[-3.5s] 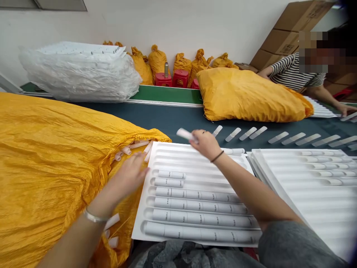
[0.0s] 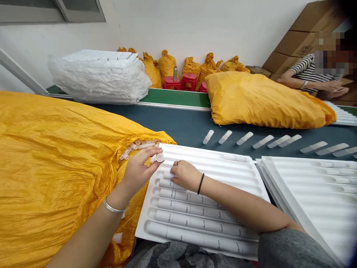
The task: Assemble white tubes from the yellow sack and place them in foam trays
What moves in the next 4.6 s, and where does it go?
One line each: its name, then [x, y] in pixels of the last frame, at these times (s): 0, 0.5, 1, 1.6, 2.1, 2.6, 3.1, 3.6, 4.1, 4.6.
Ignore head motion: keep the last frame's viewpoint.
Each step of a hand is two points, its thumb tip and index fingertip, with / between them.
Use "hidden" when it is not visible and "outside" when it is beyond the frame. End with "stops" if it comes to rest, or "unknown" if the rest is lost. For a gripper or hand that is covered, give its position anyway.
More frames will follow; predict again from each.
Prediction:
white tube: [169, 176] [174, 167] [171, 171] [174, 150] [213, 141] stops
white tube: [178, 186] [178, 186] [178, 186] [178, 186] [178, 186] [180, 185] [176, 172] [167, 176] [191, 136] [191, 138]
translucent inner tube: [158, 158] [162, 170] [160, 169] hidden hidden hidden hidden hidden hidden hidden
translucent inner tube: hidden hidden hidden hidden [144, 148] [159, 160] [164, 176] hidden hidden hidden
translucent inner tube: hidden hidden hidden hidden hidden hidden hidden hidden [155, 147] [154, 160]
left hand: [162, 161]/[163, 153] [167, 178]/[169, 160] [164, 176]/[168, 166] [157, 159]/[157, 146] [146, 148]/[146, 148] [160, 164]/[159, 155] [168, 181]/[173, 167] [171, 183]/[170, 156] [157, 148]/[159, 145] [158, 164]/[157, 156]
right hand: [172, 180]/[173, 179] [187, 169]/[176, 160] [184, 170]/[178, 161] [187, 152]/[187, 148] [200, 142]/[205, 142] [185, 189]/[182, 186] [188, 175]/[178, 167] [177, 174]/[173, 166] [192, 139]/[195, 138] [169, 185]/[170, 182]

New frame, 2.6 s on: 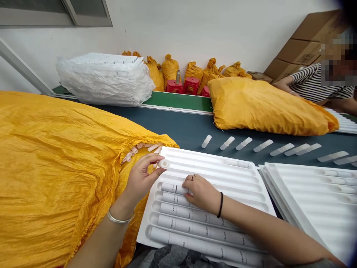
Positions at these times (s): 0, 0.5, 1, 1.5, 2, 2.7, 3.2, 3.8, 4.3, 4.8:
white tube: [183, 190] [183, 179] [174, 182] [195, 140] [199, 143] stops
white tube: [168, 187] [168, 187] [168, 187] [168, 187] [168, 184] [177, 170] [172, 174] [184, 138] [202, 146] [202, 146]
white tube: [170, 197] [170, 197] [170, 197] [170, 197] [170, 197] [170, 197] [170, 197] [170, 197] [170, 197] [172, 185]
translucent inner tube: [163, 164] [168, 180] hidden hidden hidden hidden hidden hidden hidden hidden
translucent inner tube: hidden hidden hidden [158, 149] [158, 163] [160, 174] [160, 178] hidden hidden hidden
translucent inner tube: hidden hidden hidden hidden hidden hidden hidden hidden [151, 158] [158, 165]
left hand: [164, 167]/[163, 158] [172, 185]/[177, 171] [174, 187]/[174, 160] [159, 151]/[162, 148] [162, 168]/[161, 160] [168, 177]/[166, 170] [168, 182]/[167, 171] [157, 152]/[158, 149] [151, 158]/[153, 153] [159, 170]/[160, 161]
right hand: [188, 193]/[185, 190] [192, 180]/[183, 171] [181, 178]/[176, 170] [194, 143]/[198, 142] [172, 189]/[172, 186] [186, 170]/[178, 162] [182, 174]/[175, 162] [188, 143]/[188, 139] [178, 173]/[184, 175] [176, 190]/[174, 183]

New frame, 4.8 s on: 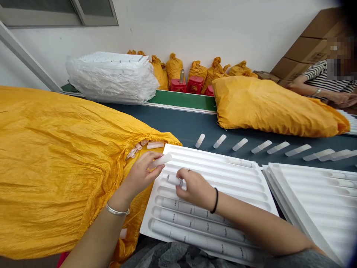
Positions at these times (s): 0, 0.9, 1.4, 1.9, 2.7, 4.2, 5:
white tube: [175, 180] [178, 168] [171, 164] [192, 138] [223, 142] stops
white tube: [186, 196] [186, 196] [186, 196] [186, 196] [192, 177] [179, 179] [197, 142]
translucent inner tube: [162, 160] [167, 170] hidden hidden hidden hidden hidden
translucent inner tube: hidden hidden hidden hidden [156, 159] [167, 180] hidden
left hand: [163, 165]/[163, 157] [171, 177]/[176, 161] [166, 174]/[165, 151] [132, 153]/[133, 147] [159, 162]/[157, 155] [173, 185]/[173, 171] [145, 154]/[148, 154]
right hand: [178, 185]/[176, 179] [185, 169]/[180, 163] [178, 166]/[179, 162] [190, 141]/[193, 142] [194, 183]/[190, 176] [188, 183]/[180, 167] [197, 144]/[201, 144]

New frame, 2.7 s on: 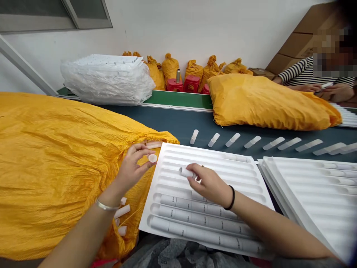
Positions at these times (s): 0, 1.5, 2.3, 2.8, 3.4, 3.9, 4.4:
white tube: [187, 173] [169, 171] [192, 139] [200, 139] stops
white tube: [199, 197] [199, 197] [199, 197] [199, 188] [187, 176] [173, 173] [188, 137]
translucent inner tube: [152, 158] [163, 176] hidden hidden hidden hidden hidden
translucent inner tube: hidden hidden [146, 155] [167, 159] [169, 178] hidden hidden
left hand: [155, 160]/[153, 154] [169, 182]/[168, 168] [142, 154]/[146, 153] [170, 163]/[167, 155] [178, 181]/[177, 174] [170, 179]/[169, 163] [128, 156]/[128, 155]
right hand: [190, 179]/[186, 172] [183, 178]/[175, 164] [193, 142]/[197, 141] [199, 192]/[197, 188] [194, 178]/[184, 170] [178, 172]/[176, 167] [185, 139]/[189, 139]

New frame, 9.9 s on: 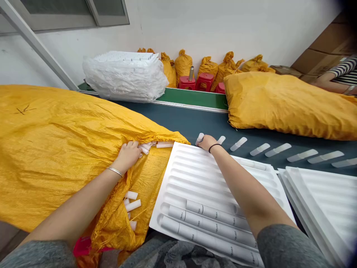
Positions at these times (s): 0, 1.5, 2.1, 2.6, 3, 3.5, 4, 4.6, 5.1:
white tube: [200, 138] [229, 143] stops
white tube: [195, 207] [193, 174] [191, 173] [183, 169] [202, 135] [210, 139] stops
white tube: [210, 212] [210, 212] [210, 212] [210, 212] [210, 212] [210, 212] [210, 176] [199, 175] [190, 139]
translucent inner tube: hidden hidden hidden hidden [145, 156] [153, 152] [184, 171] [181, 174] hidden
left hand: [142, 153]/[140, 155] [175, 181]/[180, 168] [172, 181]/[182, 173] [176, 187]/[182, 162] [147, 155]/[150, 154] [155, 155]/[155, 151] [182, 176]/[186, 166] [183, 180]/[189, 167] [164, 156]/[165, 143]
right hand: [200, 142]/[203, 142] [196, 170]/[188, 170] [190, 166]/[193, 180] [185, 185]/[178, 174] [198, 139]/[199, 137] [200, 168]/[206, 172] [210, 181]/[202, 168] [200, 176]/[193, 167] [192, 148]/[193, 144]

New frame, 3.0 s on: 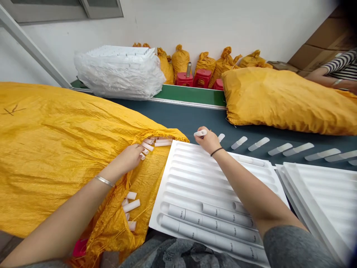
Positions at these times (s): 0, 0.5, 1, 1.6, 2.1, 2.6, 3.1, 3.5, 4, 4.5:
white tube: [201, 133] [210, 138] stops
white tube: [211, 210] [211, 210] [210, 176] [199, 176] [188, 138] [211, 139] stops
white tube: [177, 211] [177, 211] [177, 211] [177, 211] [177, 211] [177, 211] [174, 210] [195, 160] [188, 167] [185, 167]
translucent inner tube: [142, 156] [151, 152] [183, 170] [180, 174] hidden hidden hidden hidden hidden hidden
translucent inner tube: hidden hidden hidden hidden hidden [151, 150] [176, 155] [172, 161] [171, 170] [172, 169]
left hand: [145, 155]/[148, 153] [153, 154]/[153, 150] [182, 176]/[185, 166] [182, 180]/[188, 166] [162, 155]/[163, 142] [151, 151]/[152, 149] [177, 162]/[178, 154] [172, 168]/[176, 161] [178, 175]/[181, 166] [175, 175]/[178, 168]
right hand: [196, 137]/[197, 135] [199, 166]/[205, 170] [209, 180]/[201, 167] [200, 175]/[192, 167] [191, 146]/[192, 143] [201, 148]/[204, 149] [180, 213]/[181, 207] [200, 163]/[194, 153] [195, 171]/[187, 161] [192, 167]/[186, 167]

